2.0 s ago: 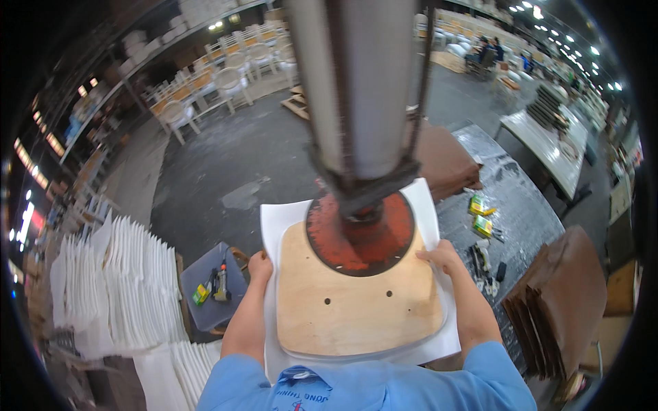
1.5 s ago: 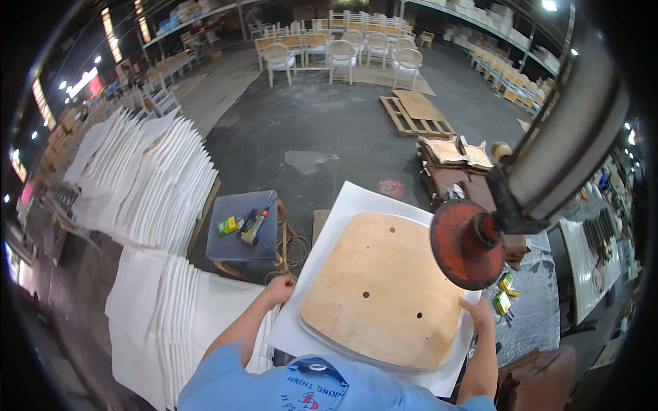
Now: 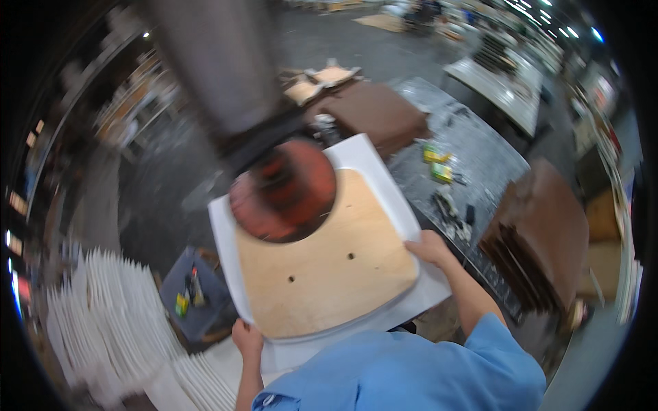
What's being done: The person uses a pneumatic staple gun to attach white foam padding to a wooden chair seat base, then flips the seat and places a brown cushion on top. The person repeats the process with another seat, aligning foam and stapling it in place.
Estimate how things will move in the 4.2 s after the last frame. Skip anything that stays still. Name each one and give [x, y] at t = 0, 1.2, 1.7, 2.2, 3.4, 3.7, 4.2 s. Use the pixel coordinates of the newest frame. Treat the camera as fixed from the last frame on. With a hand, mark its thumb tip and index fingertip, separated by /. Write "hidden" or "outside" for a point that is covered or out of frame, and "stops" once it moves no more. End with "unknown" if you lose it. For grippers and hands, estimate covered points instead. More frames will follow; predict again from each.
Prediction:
white foam sheet: [355, 156] [229, 214] [236, 211] stops
left hand: [252, 321]/[248, 324] [267, 358]/[269, 354] [260, 254]/[245, 243] [261, 256]/[247, 244] [263, 263]/[248, 252] [258, 263]/[244, 251] [257, 274]/[242, 263]
right hand: [402, 246]/[412, 241] [428, 273]/[425, 269] [358, 219]/[366, 196] [359, 217]/[366, 195] [366, 210]/[365, 194] [356, 201]/[358, 188] [349, 200]/[346, 186]

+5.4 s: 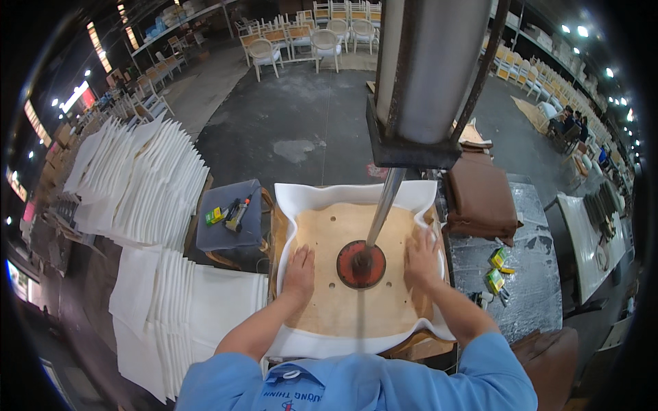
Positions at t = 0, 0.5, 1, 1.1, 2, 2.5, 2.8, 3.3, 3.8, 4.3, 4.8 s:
white foam sheet: [355, 194] [348, 196] [336, 204] [345, 201] [353, 207] [350, 202] stops
brown leather seat cover: [416, 346] [416, 346] [416, 346] [416, 346] [416, 346] [416, 346] [416, 346] [366, 356] [384, 359] [392, 352] [359, 358]
left hand: [313, 265]/[310, 247] [322, 287]/[311, 267] [322, 259]/[311, 242] [323, 256]/[312, 239] [324, 300]/[321, 295] [292, 313]/[284, 314] [250, 328]/[255, 332] [325, 337]/[338, 345] [327, 332]/[337, 348] [325, 325]/[344, 339] [330, 334]/[343, 351]
right hand: [401, 252]/[408, 235] [394, 280]/[398, 261] [383, 245]/[383, 229] [384, 246]/[385, 227] [409, 280]/[411, 269] [434, 296]/[440, 298] [455, 301]/[452, 307] [387, 332]/[374, 345] [388, 331]/[384, 347] [410, 317]/[405, 334] [401, 319]/[392, 341]

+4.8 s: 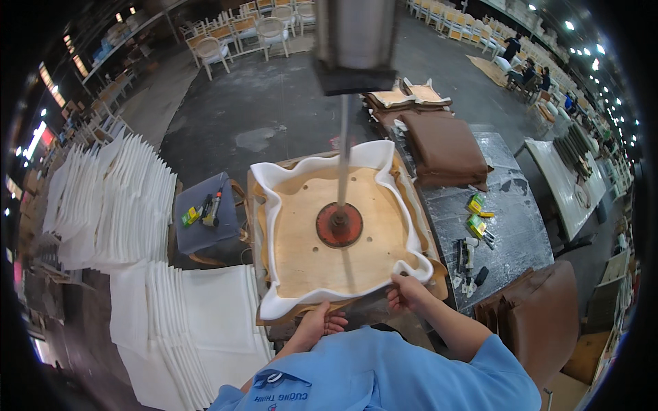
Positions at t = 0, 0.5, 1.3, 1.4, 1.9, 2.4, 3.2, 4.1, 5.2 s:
white foam sheet: [324, 162] [321, 163] [325, 162] [317, 164] [331, 167] [335, 179] [330, 186] [340, 163] [345, 161]
brown leather seat cover: [355, 300] [320, 307] [308, 306] [308, 308] [348, 268] [395, 285] [405, 286] [373, 298] [388, 294]
left hand: [326, 299]/[343, 314] [281, 274]/[274, 277] [277, 269]/[275, 277] [276, 276]/[276, 284] [290, 164]/[292, 162] [310, 189]/[304, 178] [302, 192]/[306, 183] [348, 313]/[357, 278] [373, 294]/[375, 287]
right hand: [393, 271]/[389, 295] [282, 239]/[295, 253] [274, 229]/[285, 242] [272, 235]/[284, 248] [378, 242]/[381, 250] [357, 185]/[357, 169] [346, 182]/[338, 174] [480, 278]/[479, 276] [464, 263]/[472, 255]

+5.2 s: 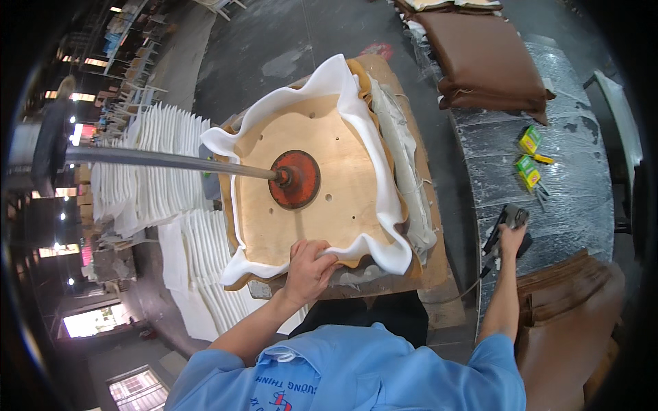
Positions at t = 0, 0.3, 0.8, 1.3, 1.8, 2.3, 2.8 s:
white foam sheet: [280, 100] [265, 109] [266, 104] [277, 101] [281, 101] stops
brown leather seat cover: [355, 267] [342, 275] [349, 269] [353, 271] [358, 273] stops
pneumatic staple gun: [507, 226] [483, 285] [385, 288] [380, 285] [374, 252] [368, 253] [367, 253]
left hand: [335, 265]/[335, 258] [333, 280]/[333, 268] [367, 248]/[363, 241] [363, 247]/[358, 244] [365, 240]/[362, 237] stops
right hand: [502, 221]/[515, 211] [470, 289]/[490, 275] [371, 293]/[393, 267] [368, 288]/[390, 264] [367, 253]/[380, 254] stops

